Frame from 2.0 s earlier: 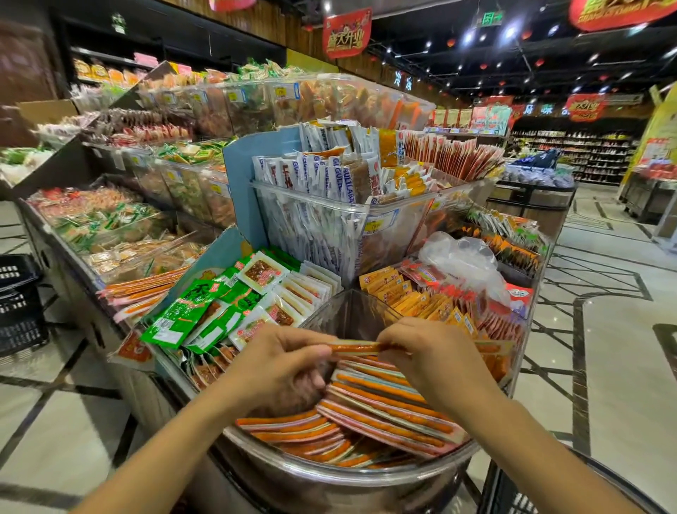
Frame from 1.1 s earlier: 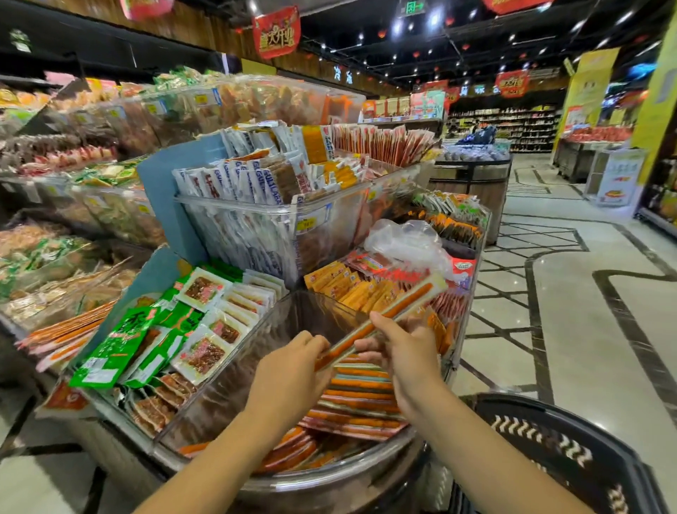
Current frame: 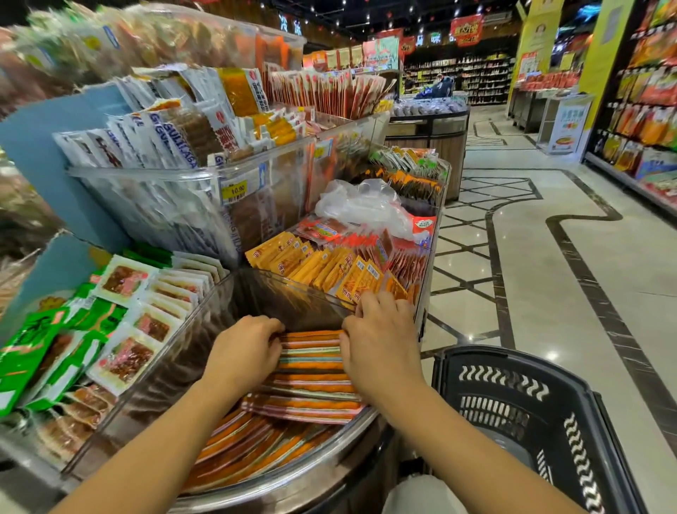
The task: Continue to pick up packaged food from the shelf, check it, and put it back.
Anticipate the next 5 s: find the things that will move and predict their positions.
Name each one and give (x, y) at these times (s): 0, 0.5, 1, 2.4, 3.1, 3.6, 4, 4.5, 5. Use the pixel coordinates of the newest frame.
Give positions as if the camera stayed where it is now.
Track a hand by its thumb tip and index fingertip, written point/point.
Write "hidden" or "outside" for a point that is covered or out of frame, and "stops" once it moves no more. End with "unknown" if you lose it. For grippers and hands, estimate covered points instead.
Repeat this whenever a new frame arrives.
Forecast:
orange snack stick in yellow-green wrapper: (314, 336) (230, 370) (230, 370) hidden hidden hidden hidden hidden hidden
orange snack stick in pink wrapper: hidden hidden hidden (181, 377) (196, 347) (221, 310) (252, 299) (177, 284) (228, 277)
left hand: (280, 333)/(288, 321) (177, 331)/(172, 311) (181, 334)/(173, 319) (182, 339)/(182, 322) (254, 383)/(258, 390) (252, 395)/(248, 396) (239, 376)/(233, 377) (165, 323)/(166, 307) (272, 361)/(263, 337)
right hand: (341, 330)/(347, 335) (293, 339)/(294, 335) (191, 457)/(177, 442) (250, 277)/(250, 291) (257, 280)/(254, 284) (260, 306)/(268, 319) (282, 343)/(252, 318) (254, 277)/(253, 270) (275, 257)/(293, 263)

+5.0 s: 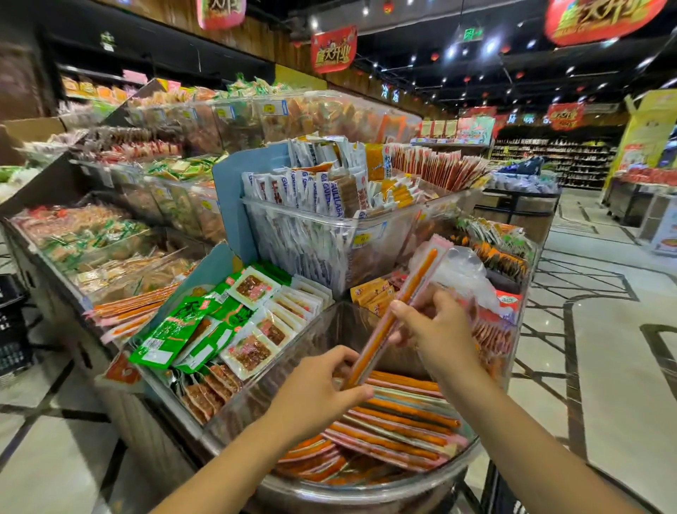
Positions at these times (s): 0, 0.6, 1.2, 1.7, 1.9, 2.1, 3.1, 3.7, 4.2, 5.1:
orange snack stick in pink wrapper: (396, 312) (419, 361) (412, 372) (403, 376) (403, 376) (403, 376) (403, 376) hidden hidden hidden
orange snack stick in yellow-green wrapper: hidden hidden hidden hidden hidden hidden (289, 454) (362, 375) (396, 354) (393, 349)
left hand: (375, 388)/(368, 365) (353, 361)/(353, 361) (361, 364)/(366, 362) (328, 337)/(333, 330) (308, 335)/(306, 313) (308, 337)/(307, 311) (305, 337)/(304, 313) (308, 338)/(307, 313) (361, 404)/(355, 399) (348, 429)/(345, 418)
right hand: (397, 301)/(408, 310) (423, 348)/(434, 347) (422, 382)/(423, 384) (415, 379)/(420, 384) (401, 395)/(405, 394) (338, 415)/(331, 409) (287, 459)/(293, 438) (380, 333)/(372, 360) (436, 299)/(412, 325) (375, 363)/(376, 378)

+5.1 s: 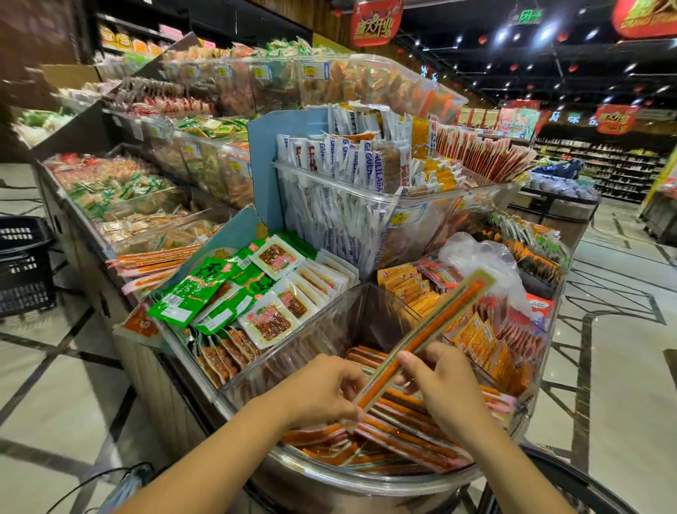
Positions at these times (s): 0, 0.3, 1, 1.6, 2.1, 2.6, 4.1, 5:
orange snack stick in yellow-green wrapper: (421, 339) (418, 330) (434, 319) (454, 300) (434, 346) (414, 363) (431, 377) hidden
left hand: (364, 413)/(362, 402) (359, 389)/(355, 389) (326, 317)/(333, 297) (411, 371)/(408, 335) (379, 345)/(386, 340) (383, 355)/(391, 353) (321, 316)/(317, 293) (323, 317)/(319, 297)
right hand: (400, 351)/(400, 366) (398, 353)/(417, 368) (399, 322)/(401, 313) (438, 295)/(450, 316) (455, 348)/(463, 347) (437, 384)/(440, 390) (306, 438)/(293, 437) (402, 299)/(396, 327)

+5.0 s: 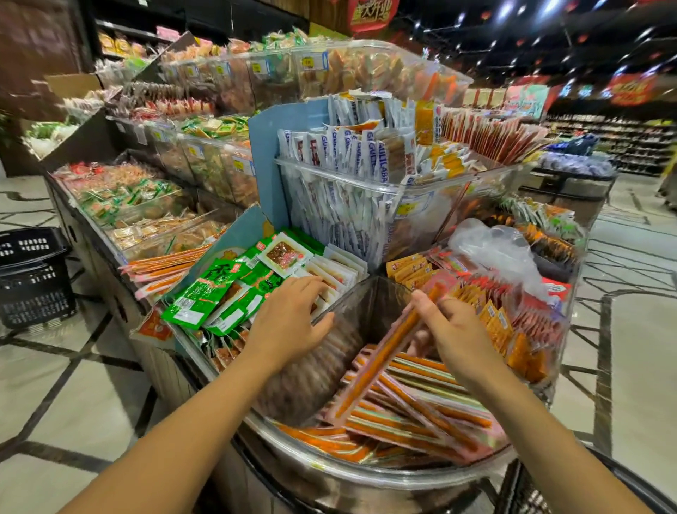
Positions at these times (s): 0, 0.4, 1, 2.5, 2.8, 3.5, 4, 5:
orange snack stick in pink wrapper: (388, 350) (427, 347) (419, 339) (428, 310) (442, 294) (440, 355) (431, 362) (447, 367)
left hand: (333, 313)/(328, 293) (383, 347)/(374, 344) (388, 384)/(393, 385) (369, 319)/(376, 304) (402, 356)/(405, 338) (393, 346)/(402, 338) (398, 352)/(407, 343) (332, 310)/(325, 282)
right hand: (412, 292)/(407, 320) (478, 267)/(451, 301) (411, 331)/(414, 338) (415, 278)/(430, 286) (437, 283)/(456, 293) (469, 375)/(480, 366) (473, 401)/(470, 397) (302, 434)/(281, 418)

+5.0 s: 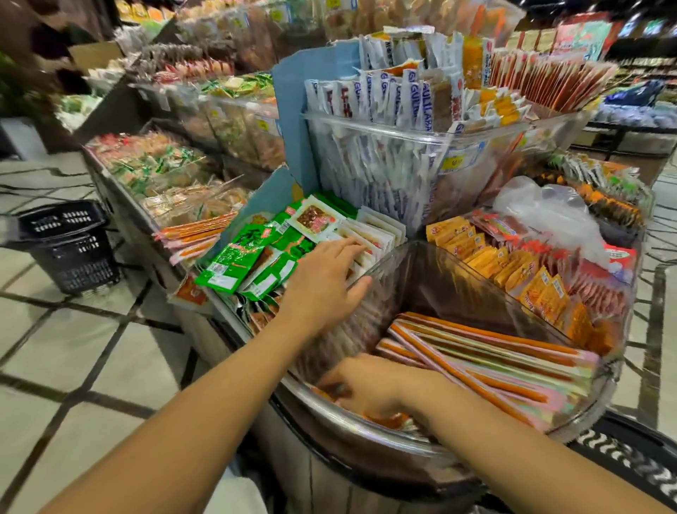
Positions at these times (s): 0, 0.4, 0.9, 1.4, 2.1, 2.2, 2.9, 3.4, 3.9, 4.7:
orange snack stick in yellow-green wrapper: hidden (327, 391) (340, 374) (440, 334) (479, 336) (471, 336) (518, 293) (548, 265) (548, 266) (583, 333)
left hand: (368, 275)/(360, 246) (369, 275)/(360, 248) (368, 275)/(360, 250) (372, 276)/(364, 251) (442, 370)/(415, 368) (441, 365)/(425, 372) (421, 385)/(417, 379) (368, 331)/(372, 337) (360, 255)/(368, 260) (430, 317)/(438, 317)
right hand: (339, 399)/(318, 383) (337, 398)/(327, 379) (339, 375)/(339, 368) (447, 271)/(457, 284) (517, 240)/(490, 250) (499, 255)/(485, 255) (480, 289)/(489, 303) (453, 302)/(442, 266) (453, 256)/(469, 264) (533, 315)/(555, 299)

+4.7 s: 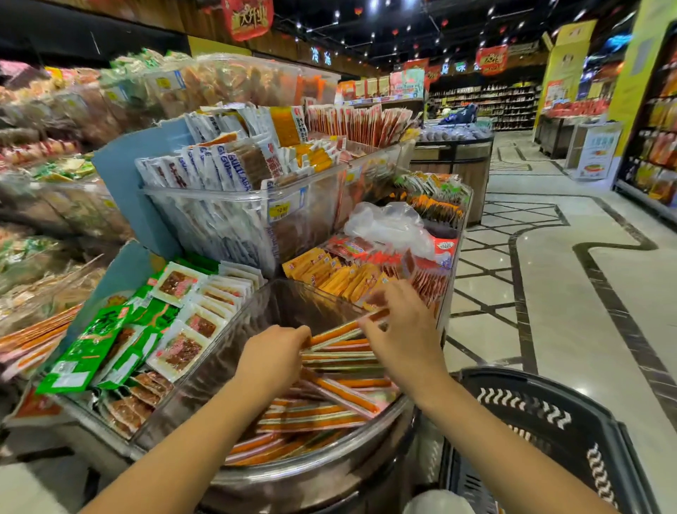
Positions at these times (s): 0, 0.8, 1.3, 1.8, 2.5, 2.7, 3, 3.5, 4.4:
orange snack stick in yellow-green wrapper: (344, 330) (339, 338) (280, 353) (280, 353) (280, 353) hidden hidden hidden hidden
orange snack stick in pink wrapper: hidden hidden hidden hidden (238, 419) (244, 390) (272, 375) (288, 357) (300, 325)
left hand: (298, 345)/(306, 342) (305, 337)/(314, 327) (221, 328)/(212, 316) (217, 329)/(213, 317) (219, 328)/(213, 317) (222, 327)/(215, 313) (219, 327)/(216, 315) (257, 354)/(258, 349) (286, 417)/(279, 411)
right hand: (356, 319)/(363, 302) (361, 339)/(363, 339) (310, 367)/(309, 363) (229, 451)/(213, 442) (221, 431)/(222, 410) (230, 348)/(243, 344) (283, 294)/(282, 313) (321, 274)/(305, 293) (296, 316)/(301, 327)

